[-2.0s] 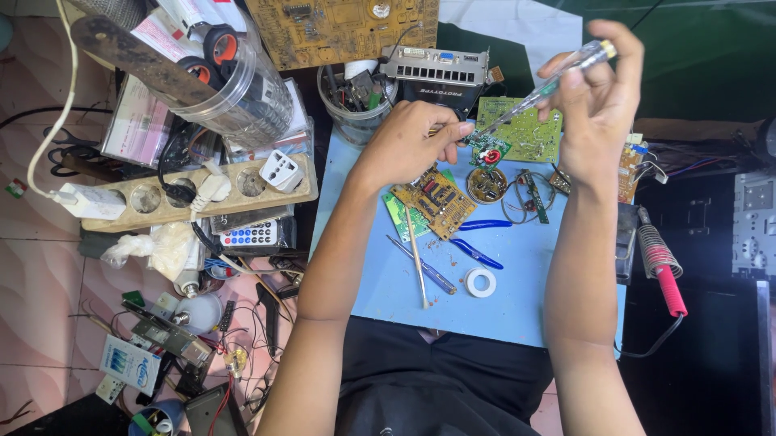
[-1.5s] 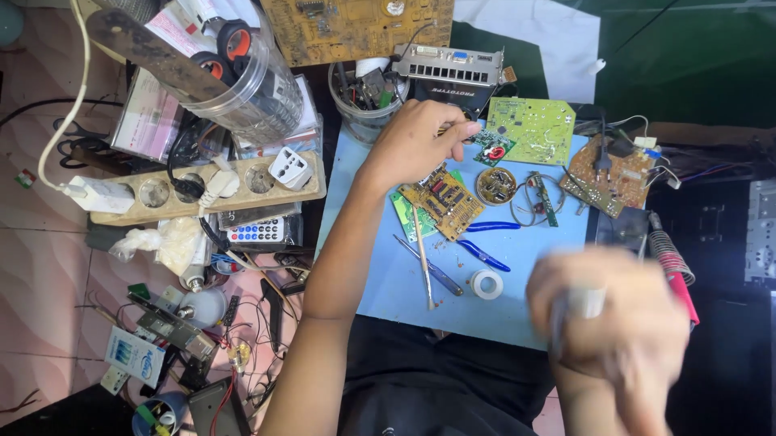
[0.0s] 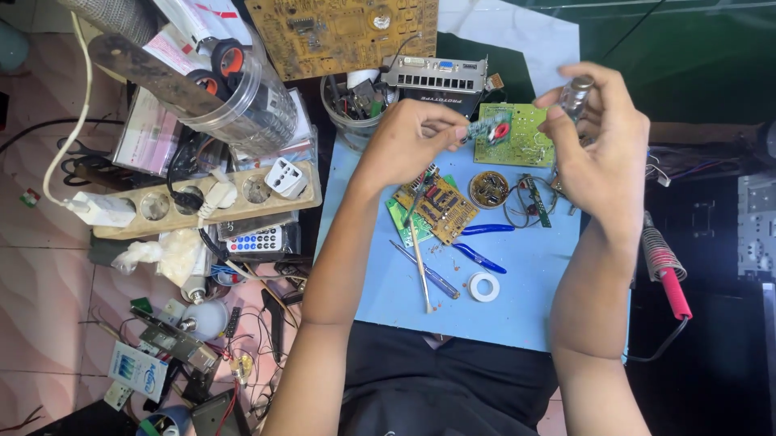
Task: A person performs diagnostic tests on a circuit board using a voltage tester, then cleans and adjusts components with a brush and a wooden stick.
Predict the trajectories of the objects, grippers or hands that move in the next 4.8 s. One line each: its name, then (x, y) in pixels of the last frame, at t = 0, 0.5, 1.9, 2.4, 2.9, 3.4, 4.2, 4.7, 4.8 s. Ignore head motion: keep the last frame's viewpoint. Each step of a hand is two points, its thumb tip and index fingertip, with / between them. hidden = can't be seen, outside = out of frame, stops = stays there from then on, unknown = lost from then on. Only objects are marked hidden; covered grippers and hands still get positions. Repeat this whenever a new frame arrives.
clear voltage tester screwdriver: (572, 102) (512, 149) (520, 126) (576, 119) (590, 105) (583, 107) (579, 111) (512, 164) (484, 176)
small green circuit board with red coil and wired strip: (487, 128) (476, 81) (430, 61) (428, 59) (447, 67) (447, 68) (457, 71) (455, 93) (460, 95)
left hand: (463, 134)/(469, 125) (464, 100)/(462, 92) (477, 111)/(450, 115) (473, 114)/(455, 109) (485, 126)/(477, 111) (488, 130)/(481, 111) (484, 137)/(481, 110) (438, 149)/(437, 153) (442, 158)/(452, 143)
right hand: (558, 105)/(561, 76) (455, 182)/(485, 154) (476, 123)/(499, 114) (648, 72)/(603, 74) (692, 74)/(649, 75) (671, 77)/(640, 75) (669, 78)/(640, 80) (516, 124)/(513, 133) (480, 144)/(481, 148)

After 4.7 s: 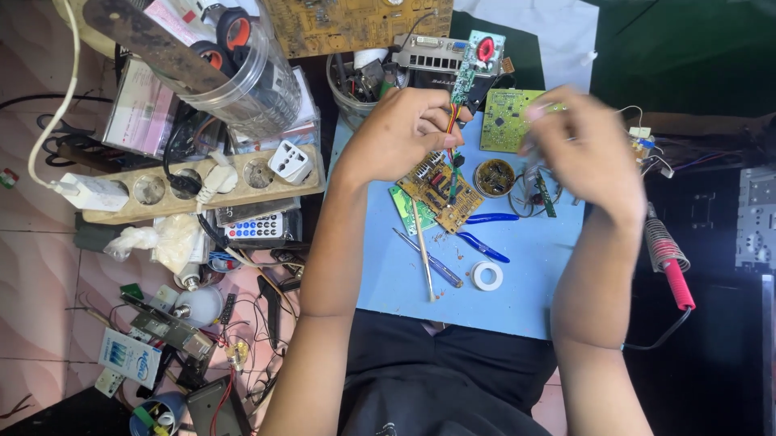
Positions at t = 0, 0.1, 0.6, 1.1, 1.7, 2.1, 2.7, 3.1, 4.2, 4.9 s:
clear voltage tester screwdriver: (533, 151) (504, 164) (433, 209) (438, 222) (444, 237) (449, 248) stops
small green circuit board with red coil and wired strip: (469, 75) (474, 77) (466, 71) (412, 65) (421, 67) (428, 66) (413, 41) (447, 74) (509, 126) (485, 131)
wooden-handled brush: (423, 251) (423, 251) (423, 251) (423, 251) (423, 251) (425, 244) (454, 270) (533, 269) (709, 81) (647, 77)
left hand: (449, 135)/(448, 139) (453, 144)/(463, 129) (464, 130)/(466, 105) (455, 124)/(468, 72) (466, 125)/(481, 76) (465, 128)/(478, 62) (449, 83)/(464, 55) (476, 117)/(495, 80) (504, 171)/(501, 143) (480, 156)/(447, 152)
right hand: (531, 110)/(526, 120) (493, 130)/(491, 134) (424, 231)/(450, 220) (405, 230)/(425, 217) (404, 221)/(422, 214) (409, 222)/(427, 220) (444, 258)/(447, 263) (494, 269)/(495, 288) (633, 65)/(667, 56) (571, 72)/(591, 64)

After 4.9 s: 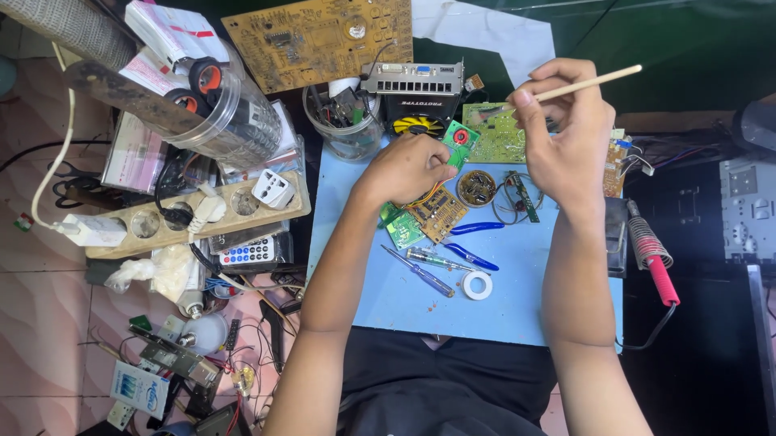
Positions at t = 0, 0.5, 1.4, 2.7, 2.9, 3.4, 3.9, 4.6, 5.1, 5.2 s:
wooden-handled brush: (558, 92) (528, 105) (534, 102) (531, 103) (542, 99) (522, 103) (535, 91) (536, 90) (548, 86) (557, 83)
left hand: (456, 169)/(422, 168) (452, 169)/(455, 146) (452, 166)/(447, 142) (446, 142)/(447, 166) (446, 142)/(447, 139) (447, 143)/(448, 136) (443, 142)/(445, 134) (447, 141)/(450, 134) (442, 139)/(446, 128) (441, 138)/(444, 127)
right hand: (521, 87)/(537, 78) (493, 111)/(511, 88) (497, 108)/(519, 92) (497, 105)/(510, 98) (514, 98)/(526, 95) (489, 110)/(503, 99) (508, 96)/(518, 91) (507, 93)/(522, 91) (518, 86)/(537, 89) (526, 81)/(545, 83)

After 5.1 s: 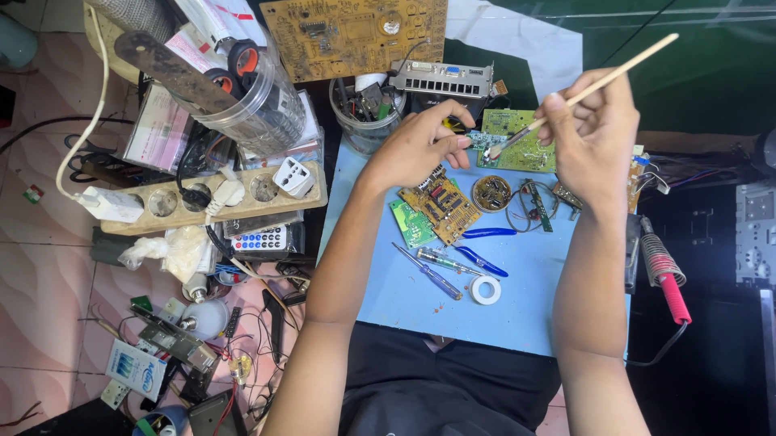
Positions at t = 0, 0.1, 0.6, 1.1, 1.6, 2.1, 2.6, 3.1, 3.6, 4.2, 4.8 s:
small green circuit board with red coil and wired strip: (485, 148) (483, 146) (489, 140) (490, 140) (505, 123) (509, 115) (531, 125) (526, 120) (523, 121) (521, 113) (514, 120)
wooden-handled brush: (583, 94) (593, 92) (575, 101) (591, 104) (598, 107) (566, 117) (595, 120) (590, 115) (589, 113) (595, 95) (635, 110)
left hand: (469, 140)/(473, 130) (468, 139)/(471, 129) (471, 135)/(474, 117) (473, 135)/(475, 118) (476, 124)/(489, 96) (483, 125)/(497, 96) (470, 134)/(466, 107) (486, 157)/(489, 132) (484, 159)/(481, 144) (493, 165)/(493, 159) (493, 168)/(489, 162)
right hand: (551, 93)/(570, 97) (559, 88)/(580, 92) (541, 103)/(561, 102) (553, 101)/(575, 107) (571, 92)/(573, 92) (544, 111)/(538, 127) (571, 115)/(565, 133) (561, 114)/(556, 124) (563, 109)/(557, 125) (568, 85)/(557, 102) (603, 98)/(579, 110)

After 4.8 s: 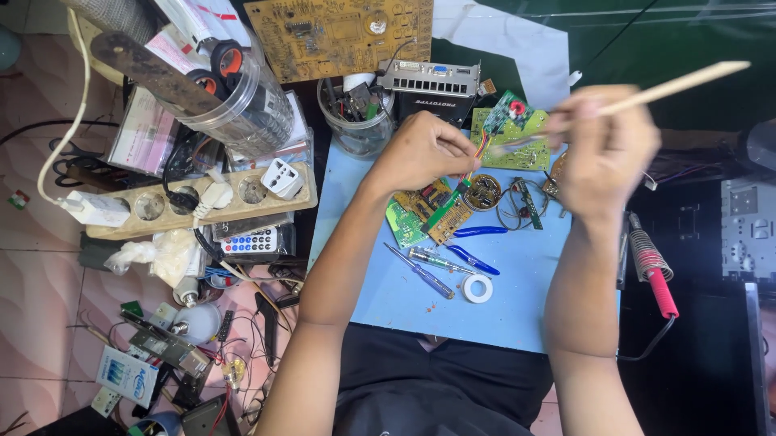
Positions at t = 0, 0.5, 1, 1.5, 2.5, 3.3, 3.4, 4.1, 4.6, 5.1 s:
small green circuit board with red coil and wired strip: (502, 117) (497, 134) (497, 135) (491, 136) (498, 134) (497, 154) (498, 156) (528, 130) (516, 128) (482, 136)
wooden-handled brush: (618, 107) (590, 95) (564, 103) (554, 109) (593, 108) (525, 161) (530, 161) (560, 141) (535, 145) (499, 163)
left hand: (481, 166)/(478, 160) (476, 170)/(463, 138) (467, 167)/(471, 135) (463, 161)/(466, 133) (471, 160)/(459, 135) (461, 174)/(467, 145) (465, 182)/(467, 151) (462, 152)/(465, 133) (476, 145)/(479, 93) (469, 108)/(449, 76)
right hand: (587, 95)/(565, 107) (571, 85)/(550, 98) (544, 93)/(529, 104) (534, 102)/(521, 111) (568, 103)/(545, 114) (498, 167)/(491, 147) (501, 169)/(495, 150) (528, 143)/(534, 120) (502, 139)/(519, 123) (458, 149)/(496, 148)

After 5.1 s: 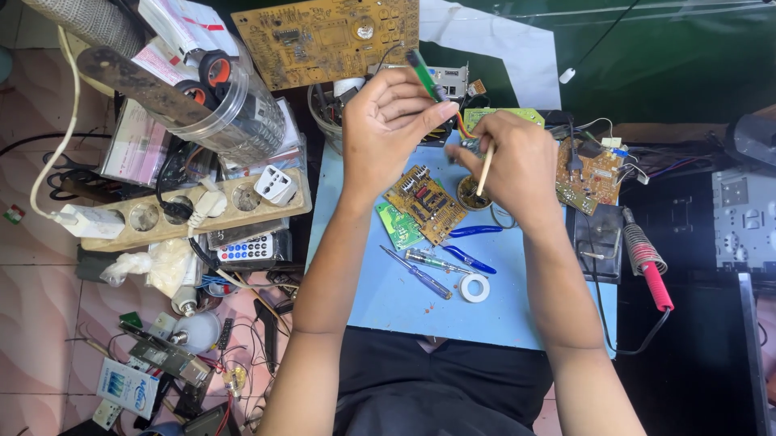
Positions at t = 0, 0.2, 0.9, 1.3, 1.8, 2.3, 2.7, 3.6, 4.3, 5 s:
small green circuit board with red coil and wired strip: (468, 138) (481, 129) (444, 155) (442, 160) (445, 168) (440, 172) (446, 173) (447, 181) (456, 157) (444, 156)
wooden-handled brush: (487, 163) (495, 154) (573, 117) (569, 129) (578, 136) (568, 131) (557, 127) (587, 115) (567, 111) (586, 110)
left hand: (453, 111)/(432, 81) (446, 99)/(431, 74) (446, 108)/(444, 83) (453, 120)/(452, 93) (453, 126)/(453, 93) (449, 124)/(452, 100) (448, 127)/(451, 110) (459, 137)/(460, 117) (450, 121)/(448, 102) (443, 118)/(442, 102)
right hand: (446, 152)/(483, 149) (461, 126)/(496, 136) (523, 109)/(529, 108) (528, 109)/(533, 110) (532, 117)/(543, 119) (523, 112)/(526, 114) (506, 119)/(510, 117) (547, 96)/(550, 102) (534, 101)/(535, 102) (553, 93)/(554, 97)

